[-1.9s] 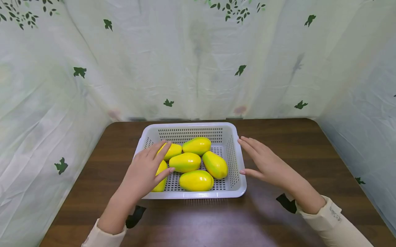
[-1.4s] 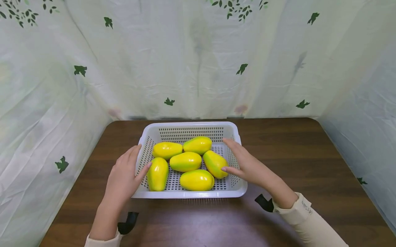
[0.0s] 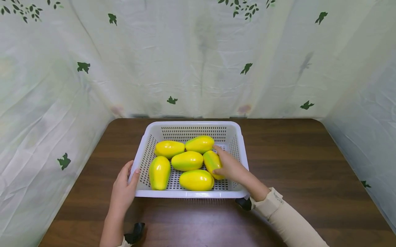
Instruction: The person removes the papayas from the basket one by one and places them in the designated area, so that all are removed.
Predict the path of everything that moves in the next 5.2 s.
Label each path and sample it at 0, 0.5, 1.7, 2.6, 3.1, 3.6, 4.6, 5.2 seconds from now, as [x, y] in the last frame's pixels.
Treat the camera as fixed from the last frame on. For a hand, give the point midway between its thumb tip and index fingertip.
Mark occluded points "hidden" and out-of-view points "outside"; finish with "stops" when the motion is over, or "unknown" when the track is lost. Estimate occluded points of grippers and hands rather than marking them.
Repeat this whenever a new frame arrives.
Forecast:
yellow-green papaya: [213, 164] [214, 158] [243, 143] [259, 148] [255, 150] stops
right hand: [207, 158] [209, 157] [242, 147] [255, 148] [250, 149] [252, 147] [220, 153] [198, 161]

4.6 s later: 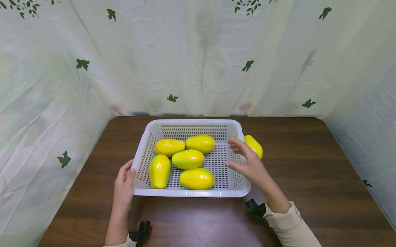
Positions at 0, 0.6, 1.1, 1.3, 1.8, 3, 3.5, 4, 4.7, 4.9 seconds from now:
yellow-green papaya: [197, 178] [197, 178] [197, 178] [197, 178] [197, 178] [193, 167] [202, 157] [233, 140] [271, 138] [274, 142]
right hand: [221, 152] [199, 160] [196, 168] [196, 171] [197, 174] [198, 165] [208, 157] [239, 145] [273, 144] [276, 147]

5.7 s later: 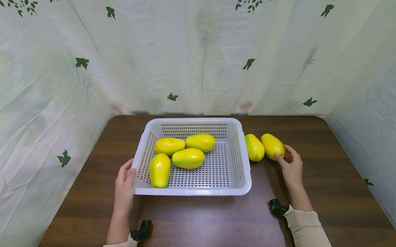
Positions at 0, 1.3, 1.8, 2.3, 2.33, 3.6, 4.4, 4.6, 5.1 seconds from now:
right hand: [274, 149] [268, 131] [242, 121] [214, 120] [213, 120] [186, 150] [186, 156] stops

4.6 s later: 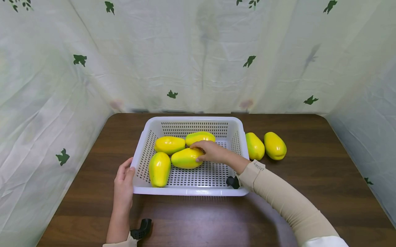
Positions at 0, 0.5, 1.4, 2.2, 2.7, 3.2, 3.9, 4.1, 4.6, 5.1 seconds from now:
yellow-green papaya: [187, 158] [185, 157] [190, 138] [209, 128] [237, 123] [272, 126] [297, 138] [296, 143] [295, 146] [293, 146]
right hand: [187, 154] [186, 152] [195, 137] [217, 131] [244, 129] [278, 133] [299, 144] [299, 147] stops

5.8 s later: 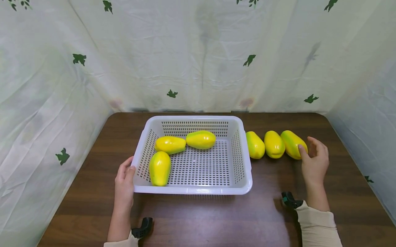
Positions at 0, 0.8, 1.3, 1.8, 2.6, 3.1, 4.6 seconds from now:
right hand: [299, 141] [287, 124] [256, 115] [221, 116] [200, 125] [198, 132] [198, 134]

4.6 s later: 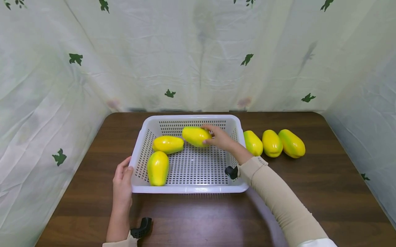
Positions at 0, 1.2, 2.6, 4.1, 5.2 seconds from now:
yellow-green papaya: [197, 137] [203, 119] [225, 114] [260, 148] [262, 173]
right hand: [196, 134] [206, 120] [228, 118] [263, 156] [261, 177]

